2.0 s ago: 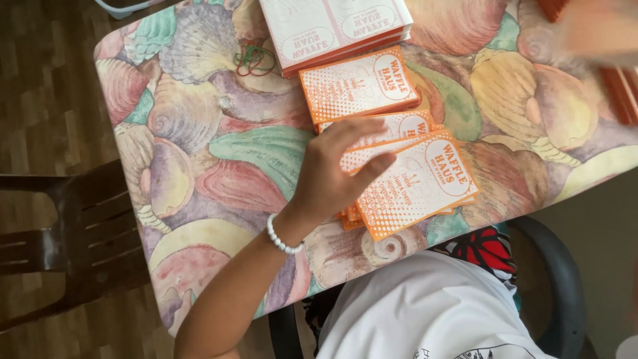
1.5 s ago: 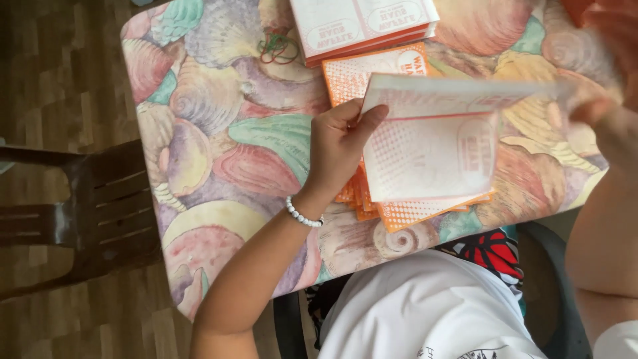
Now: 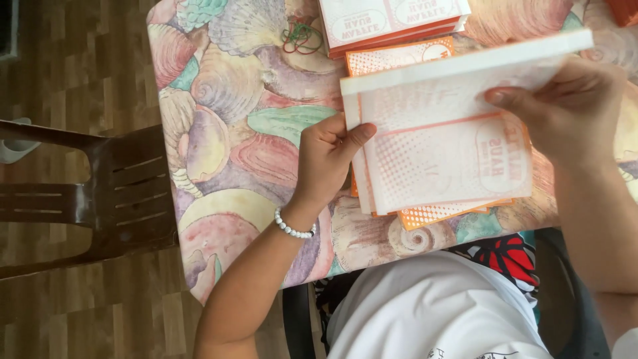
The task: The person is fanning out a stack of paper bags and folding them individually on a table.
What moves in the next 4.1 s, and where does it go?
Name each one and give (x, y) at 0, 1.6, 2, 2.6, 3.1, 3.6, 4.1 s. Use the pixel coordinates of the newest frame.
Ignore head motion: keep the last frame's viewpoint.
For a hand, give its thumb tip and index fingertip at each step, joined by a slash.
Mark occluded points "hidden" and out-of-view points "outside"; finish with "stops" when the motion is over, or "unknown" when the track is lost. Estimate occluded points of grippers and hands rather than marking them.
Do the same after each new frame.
Waffle Haus paper bag: (444, 130) (474, 176) (474, 176) (474, 176) (474, 176) (474, 176) hidden
Waffle Haus paper bag: hidden hidden (602, 74) (489, 82) (478, 94) (445, 150) (487, 181)
Waffle Haus paper bag: hidden hidden hidden hidden hidden (313, 20) (462, 89)
left hand: (369, 125)/(345, 148) (423, 193)/(445, 164) (482, 144)/(476, 85) (407, 99)/(407, 107) (399, 99)/(398, 102) (258, 21)/(257, 11) (396, 81)/(358, 108)

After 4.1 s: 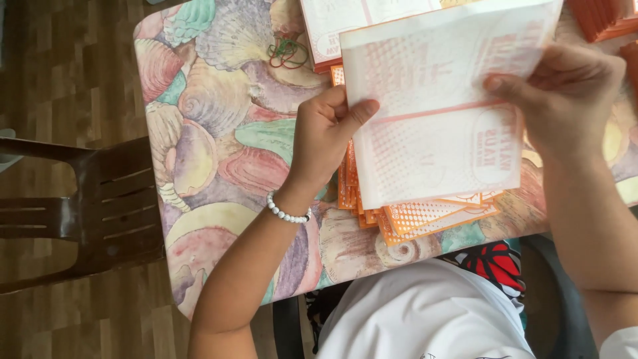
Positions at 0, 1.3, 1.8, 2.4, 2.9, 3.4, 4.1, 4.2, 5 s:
stack of folded orange and white paper bags: (419, 209) (419, 209) (421, 189) (428, 186) (460, 108) (453, 151) (446, 160) (443, 159) (452, 165)
Waffle Haus paper bag: (439, 108) (435, 174) (441, 186) (444, 194) hidden hidden hidden hidden hidden
left hand: (374, 101)/(338, 127) (430, 273)/(439, 210) (411, 227)/(420, 204) (404, 225)/(361, 182) (410, 218)/(311, 144) (443, 195)/(391, 129) (446, 210)/(371, 152) (452, 213)/(374, 164) (451, 217)/(386, 151)
right hand: (483, 78)/(504, 54) (420, 168)/(402, 119) (408, 181)/(401, 150) (411, 184)/(429, 156) (457, 136)/(463, 108) (529, 209)/(513, 73) (526, 227)/(537, 149) (448, 237)/(454, 181) (584, 212)/(508, 87)

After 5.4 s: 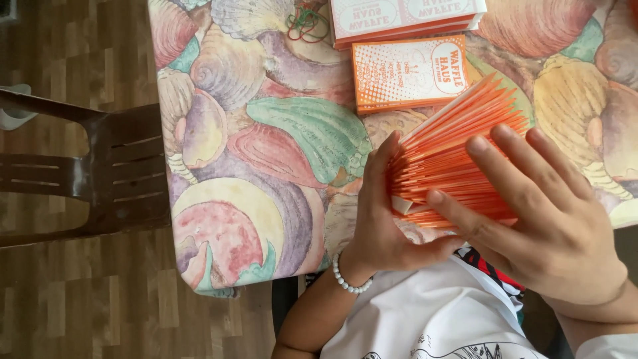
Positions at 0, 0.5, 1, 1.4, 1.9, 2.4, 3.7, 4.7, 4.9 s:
stack of folded orange and white paper bags: (461, 158) (461, 166) (467, 175) (460, 182) (458, 181) (463, 179) (455, 189) (480, 174) (470, 176)
left hand: (457, 240)/(392, 138) (442, 239)/(402, 154) (448, 243)/(393, 167) (383, 249)/(369, 203) (418, 254)/(408, 223) (415, 226)/(384, 187) (478, 237)/(426, 153) (457, 216)/(449, 170) (455, 207)/(445, 172)
right hand: (464, 235)/(431, 195) (454, 220)/(443, 214) (504, 245)/(504, 141) (504, 231)/(498, 158) (505, 228)/(500, 152) (494, 212)/(502, 149) (460, 284)/(429, 153) (505, 238)/(519, 95) (485, 210)/(484, 127)

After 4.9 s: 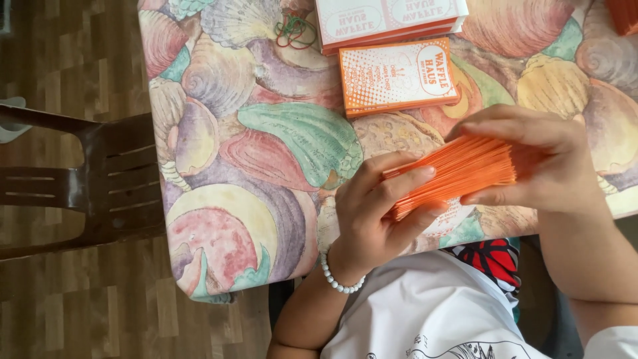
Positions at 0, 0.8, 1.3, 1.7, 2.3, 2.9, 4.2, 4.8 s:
stack of folded orange and white paper bags: (454, 175) (440, 189) (442, 163) (446, 179) (437, 182) (432, 179) (451, 173) (454, 181)
left hand: (438, 205)/(427, 171) (422, 192)/(415, 174) (404, 175)/(402, 176) (440, 193)/(413, 176) (434, 193)/(397, 181) (373, 185)/(387, 192) (415, 183)/(387, 195) (418, 187)/(393, 192)
right hand: (471, 207)/(466, 127) (471, 188)/(482, 167) (500, 207)/(513, 73) (472, 233)/(487, 115) (405, 213)/(419, 196) (412, 199)/(429, 185) (484, 224)/(548, 109) (470, 230)/(522, 102)

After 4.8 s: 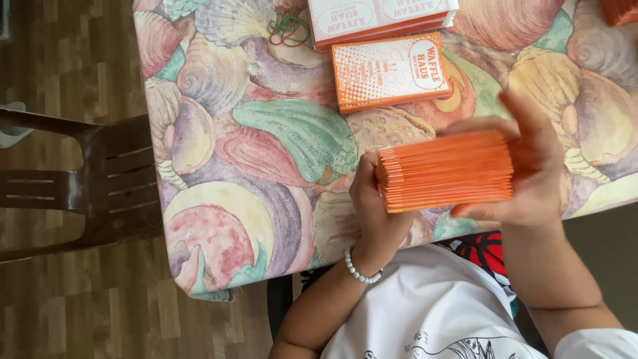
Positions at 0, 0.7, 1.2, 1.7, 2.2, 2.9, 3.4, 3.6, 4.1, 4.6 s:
stack of folded orange and white paper bags: (446, 172) (432, 169) (442, 167) (427, 168) (445, 166) (446, 163) (449, 164) (449, 169) (432, 166) (433, 174)
left hand: (410, 179)/(386, 185) (436, 199)/(418, 120) (410, 179)/(402, 174) (401, 165)/(420, 159) (400, 169)/(412, 156) (430, 192)/(414, 154) (428, 179)/(417, 164) (437, 191)/(415, 153) (415, 178)/(391, 192) (394, 238)/(382, 172)
right hand: (462, 221)/(509, 91) (458, 185)/(474, 166) (453, 174)/(472, 148) (424, 174)/(420, 147) (458, 209)/(462, 80) (520, 234)/(514, 91) (498, 208)/(468, 120) (488, 202)/(466, 127) (457, 167)/(454, 154) (407, 152)/(411, 154)

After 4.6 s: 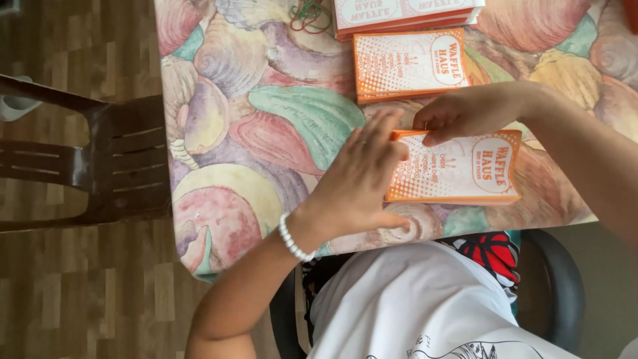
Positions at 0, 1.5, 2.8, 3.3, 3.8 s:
stack of folded orange and white paper bags: (451, 167) (439, 162) (420, 151) stops
left hand: (406, 228)/(401, 160) (400, 203)/(428, 127) (386, 195)/(409, 99) stops
right hand: (424, 144)/(427, 147) (458, 204)/(420, 113) (447, 186)/(405, 107) (438, 192)/(405, 104) (441, 189)/(403, 109)

